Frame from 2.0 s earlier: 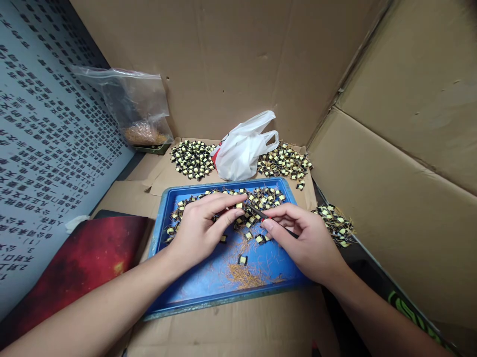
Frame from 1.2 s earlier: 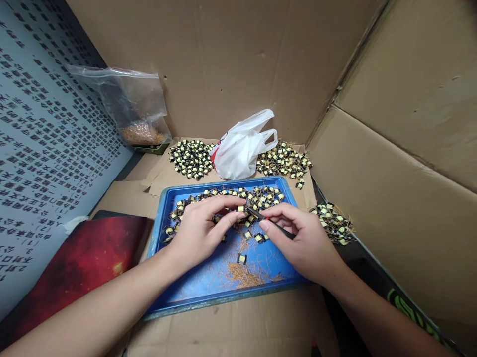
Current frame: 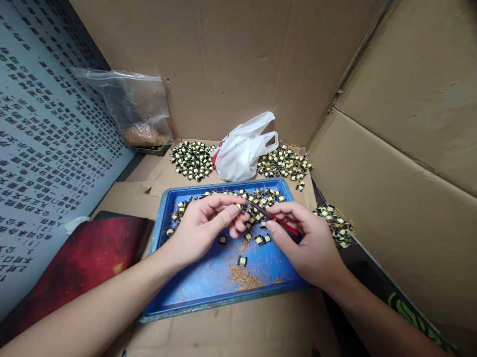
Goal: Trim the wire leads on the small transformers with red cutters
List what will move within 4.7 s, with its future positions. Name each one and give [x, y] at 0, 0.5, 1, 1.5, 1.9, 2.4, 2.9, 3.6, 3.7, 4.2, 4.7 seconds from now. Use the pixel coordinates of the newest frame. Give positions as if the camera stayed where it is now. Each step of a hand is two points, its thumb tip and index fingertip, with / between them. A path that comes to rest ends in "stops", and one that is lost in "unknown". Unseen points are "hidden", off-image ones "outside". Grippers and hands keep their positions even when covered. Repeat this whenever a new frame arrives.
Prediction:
red-handled cutters: [274, 219] [278, 224] [269, 225] [283, 236] [281, 240] [288, 240] [287, 240] [290, 234] stops
small yellow and black transformer: [239, 207] [246, 221] [242, 215] [245, 220] [253, 227] [258, 228] [255, 227] [257, 230] [259, 229] [256, 227] [256, 232]
left hand: [243, 208]/[247, 205] [250, 216]/[254, 226] [243, 209]/[246, 215] [246, 215]/[252, 217] [254, 222]/[264, 226] [256, 237]/[267, 222] [256, 231]/[263, 223] [257, 233]/[262, 227] [258, 239]/[263, 224] [258, 231]/[265, 228] [248, 231]/[269, 224]
right hand: [268, 223]/[267, 215] [265, 225]/[265, 230] [265, 227]/[256, 196] [263, 229]/[258, 228] [259, 234]/[256, 230] [261, 234]/[266, 233] [262, 233]/[262, 233] [265, 230]/[267, 240] [267, 230]/[268, 238] stops

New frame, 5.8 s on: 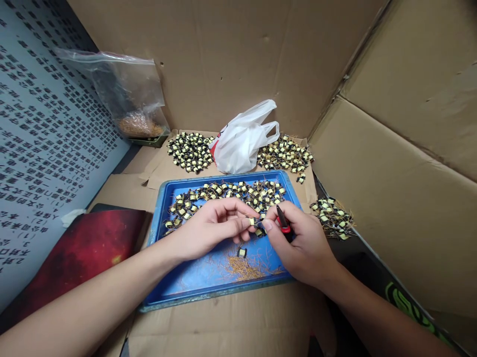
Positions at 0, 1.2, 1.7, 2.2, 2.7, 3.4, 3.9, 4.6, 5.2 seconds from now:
red-handled cutters: [285, 225] [289, 223] [283, 216] [282, 217] [286, 216] [282, 241] [282, 250] [284, 224] [279, 247]
left hand: [254, 224]/[257, 221] [256, 222]/[257, 214] [257, 226]/[253, 223] [257, 228]/[252, 225] [258, 226]/[249, 225] [259, 223]/[244, 219] [258, 220]/[242, 219] [259, 234]/[249, 228] [255, 226]/[246, 226]
right hand: [268, 221]/[270, 230] [268, 221]/[264, 221] [257, 226]/[262, 228] [256, 228]/[262, 229] [261, 222]/[261, 223] [266, 228]/[257, 232] [263, 235]/[254, 240] [255, 230]/[251, 223] [254, 240]/[254, 241]

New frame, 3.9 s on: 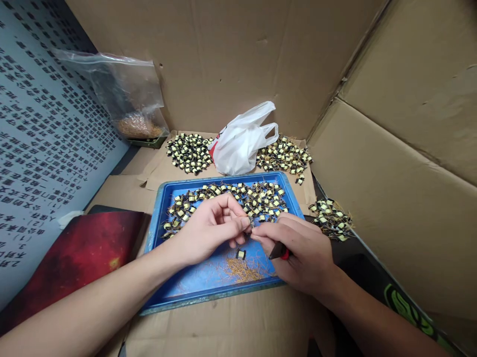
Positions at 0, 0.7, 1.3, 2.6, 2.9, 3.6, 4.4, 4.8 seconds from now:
red-handled cutters: [281, 252] [284, 226] [279, 249] [281, 256] [287, 251] [288, 240] [269, 217] [269, 215]
small yellow and black transformer: [248, 227] [250, 231] [250, 230] [248, 234] [250, 232] [251, 227] [225, 200] [232, 200]
left hand: [257, 222]/[241, 221] [258, 236]/[248, 231] [255, 228]/[245, 228] [254, 224]/[253, 237] [254, 223]/[256, 231] [256, 235]/[260, 226] [233, 202]/[229, 196] [238, 204]/[233, 197]
right hand: [262, 237]/[253, 242] [255, 232]/[250, 225] [254, 242]/[253, 244] [263, 241]/[250, 242] [260, 234]/[255, 236] [266, 228]/[261, 232] [262, 226]/[256, 204] [262, 222]/[257, 202]

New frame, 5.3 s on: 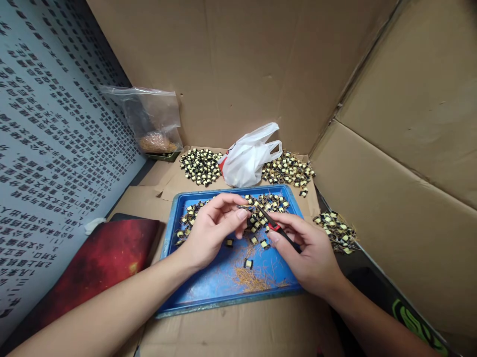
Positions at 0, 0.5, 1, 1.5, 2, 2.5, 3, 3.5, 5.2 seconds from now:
red-handled cutters: [276, 227] [274, 223] [298, 210] [273, 222] [289, 210] [279, 226] [276, 229] [276, 229] [281, 220]
small yellow and black transformer: [244, 209] [244, 209] [238, 206] [245, 207] [236, 204] [247, 212] stops
left hand: [247, 213]/[246, 206] [249, 212]/[247, 206] [245, 211]/[238, 205] [248, 210]/[243, 205] [242, 208]/[236, 202] [251, 215]/[249, 210] [250, 218]/[248, 212] stops
right hand: [270, 234]/[264, 216] [271, 230]/[264, 218] [288, 211]/[284, 206] [267, 231]/[262, 214] [286, 215]/[276, 202] [274, 229]/[265, 209] [271, 233]/[262, 214] [272, 233]/[264, 216] [280, 220]/[272, 203]

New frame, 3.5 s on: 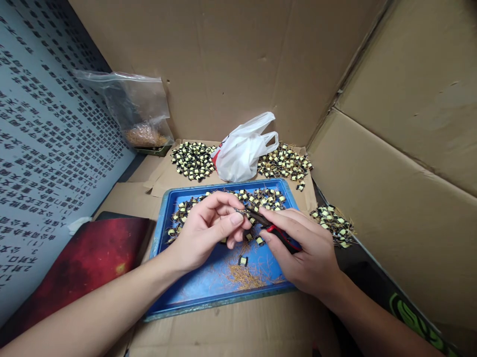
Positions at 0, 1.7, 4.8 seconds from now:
red-handled cutters: [270, 227] [275, 216] [267, 234]
left hand: [242, 216]/[242, 210] [245, 216]/[238, 210] [244, 223]/[230, 219]
right hand: [266, 230]/[258, 212] [274, 216]/[267, 198] unknown

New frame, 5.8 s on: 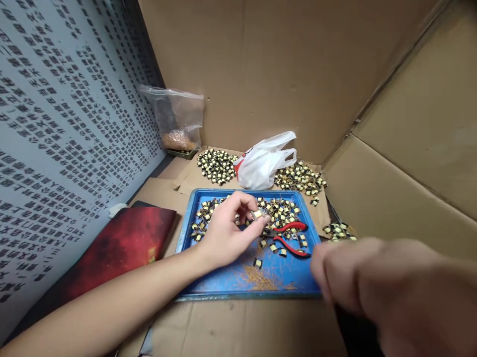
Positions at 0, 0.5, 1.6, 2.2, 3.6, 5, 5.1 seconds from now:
red-handled cutters: [285, 237] [280, 237] [293, 208] [451, 232] [278, 187] [289, 206] [287, 203]
small yellow and black transformer: [257, 214] [215, 161] hidden hidden hidden hidden hidden
small yellow and black transformer: [258, 263] [258, 263] hidden hidden [252, 190] [253, 196] [256, 198]
left hand: [269, 218]/[256, 214] [224, 165]/[219, 165] [262, 259]/[270, 260] [259, 260]/[260, 261] [259, 195]/[251, 180] [258, 198]/[256, 196] [259, 201]/[258, 199]
right hand: [338, 306]/[338, 309] [274, 238]/[277, 234] [287, 208]/[288, 205] [452, 210]/[433, 207] [278, 188]/[275, 180] [270, 204]/[266, 193] [267, 203]/[266, 190]

